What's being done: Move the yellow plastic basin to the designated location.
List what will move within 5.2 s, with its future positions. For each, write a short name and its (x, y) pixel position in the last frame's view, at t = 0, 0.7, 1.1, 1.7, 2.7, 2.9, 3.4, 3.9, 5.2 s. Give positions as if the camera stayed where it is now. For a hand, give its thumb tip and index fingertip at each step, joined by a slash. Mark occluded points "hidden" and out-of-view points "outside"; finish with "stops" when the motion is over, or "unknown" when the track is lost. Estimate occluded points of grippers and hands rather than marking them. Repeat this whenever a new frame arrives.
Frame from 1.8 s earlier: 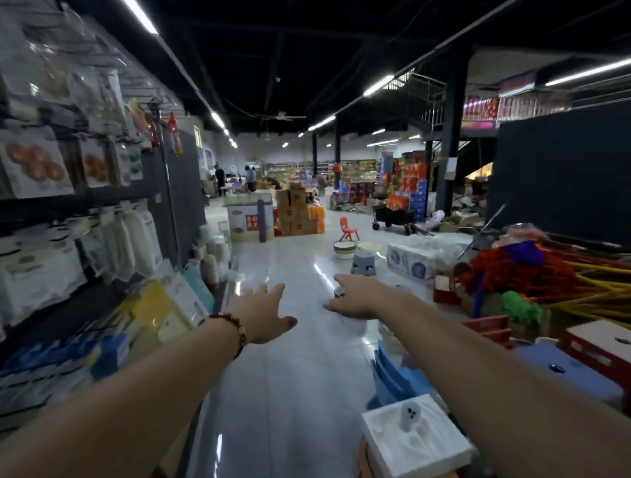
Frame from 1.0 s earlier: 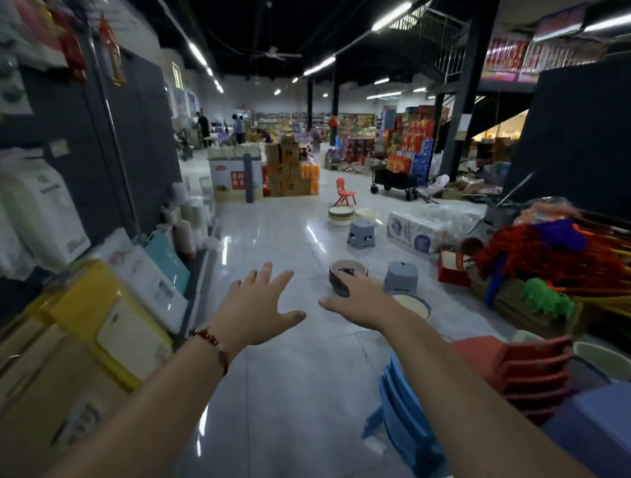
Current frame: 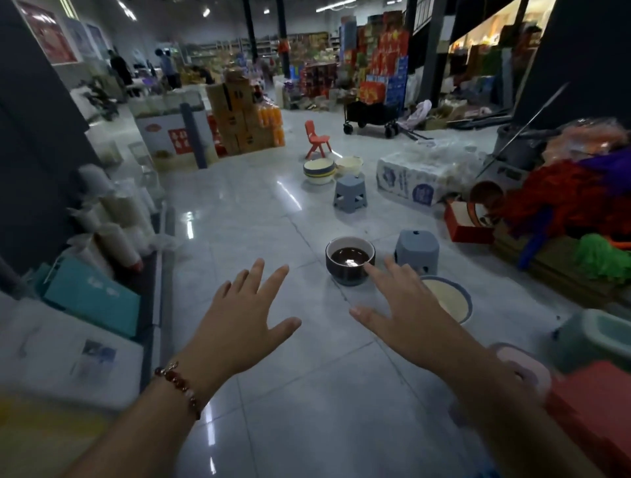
left hand: (299, 312)/(283, 256) (254, 180)/(243, 159) (264, 144)/(258, 133) (281, 120)/(274, 111) (290, 118)/(288, 110) (295, 114)/(293, 108) (297, 112)/(295, 107) (298, 114)/(298, 111) (308, 163)/(305, 164)
right hand: (352, 304)/(365, 257) (285, 174)/(292, 161) (290, 145)/(299, 135) (296, 120)/(302, 114) (295, 117)/(300, 114) (300, 114)/(304, 111) (302, 112)/(306, 110) (305, 112)/(310, 111) (326, 164)/(330, 167)

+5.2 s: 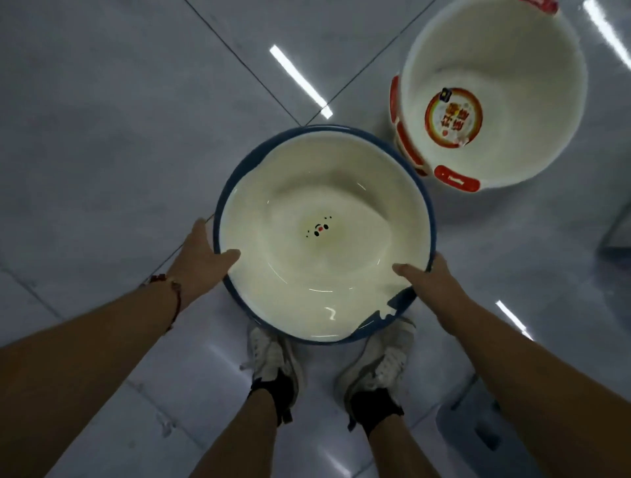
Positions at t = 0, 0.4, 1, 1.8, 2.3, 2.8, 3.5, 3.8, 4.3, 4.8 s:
stack of cream basins with blue and yellow rims: (324, 234) (327, 230) (343, 216) hidden hidden hidden hidden hidden hidden hidden
left hand: (243, 249)/(213, 223) (253, 254)/(257, 251) (201, 207)/(212, 211) unknown
right hand: (393, 267)/(411, 259) (400, 260)/(390, 258) (533, 205)/(504, 240) unknown

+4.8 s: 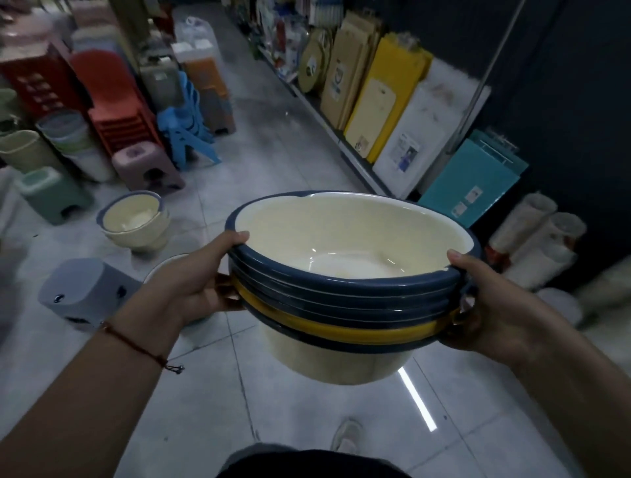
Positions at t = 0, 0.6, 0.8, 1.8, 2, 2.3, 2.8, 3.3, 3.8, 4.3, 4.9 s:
stack of cream basins with blue and yellow rims: (350, 281) (329, 178) (315, 144) (344, 53) (342, 48) (325, 46) (305, 30) (304, 16) (283, 6) outside outside
left hand: (254, 237)/(247, 250) (262, 152)/(253, 172) (256, 123)/(252, 143) (305, 46)/(293, 65) (304, 39)/(292, 58) (290, 35)/(282, 53) (274, 19)/(267, 37) (276, 10)/(272, 25) (258, 1)/(255, 16) outside outside
right hand: (443, 257)/(447, 268) (387, 143)/(394, 158) (361, 112)/(368, 131) (377, 26)/(381, 34) (372, 22)/(376, 30) (352, 21)/(354, 34) (328, 11)/(331, 22) outside/(323, 5) outside outside outside

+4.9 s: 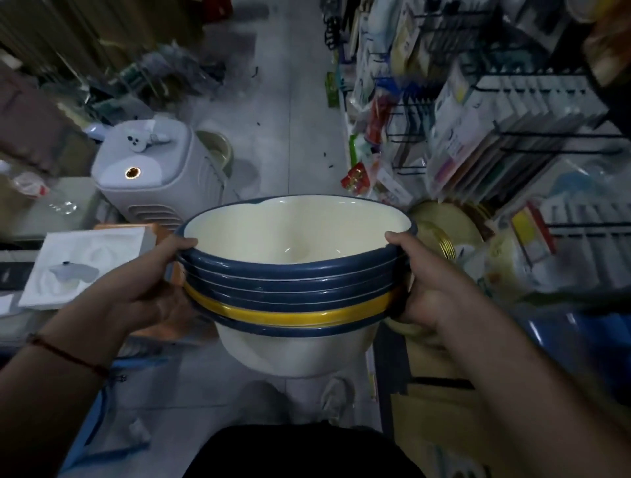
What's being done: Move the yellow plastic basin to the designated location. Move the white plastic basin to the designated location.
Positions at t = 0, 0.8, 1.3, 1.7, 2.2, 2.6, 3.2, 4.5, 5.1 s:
stack of cream basins with blue and yellow rims: (298, 281) (258, 100) (259, 19) (241, 16) outside outside (157, 82) (201, 153) (159, 86)
left hand: (201, 241)/(211, 257) (193, 71)/(204, 93) outside/(209, 42) unknown
right hand: (374, 234)/(370, 252) (311, 58)/(311, 80) (303, 1)/(303, 20) outside outside outside (170, 71)/(170, 68) (220, 132)/(221, 131) (120, 72)/(106, 70)

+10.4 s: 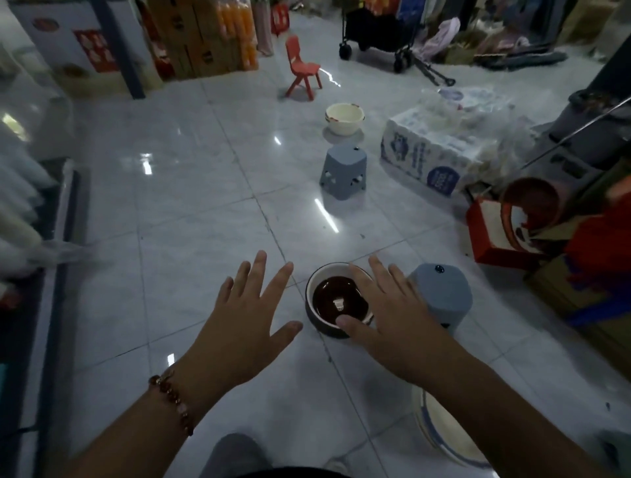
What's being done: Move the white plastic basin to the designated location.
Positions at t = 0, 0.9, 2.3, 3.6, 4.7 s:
left hand: (302, 318)/(286, 256) (227, 134)/(225, 108) (285, 43)/(288, 35) (327, 49)/(330, 50) (334, 109)/(332, 111)
right hand: (337, 314)/(350, 259) (237, 132)/(252, 114) (299, 43)/(309, 43) (342, 48)/(350, 52) (345, 121)/(347, 127)

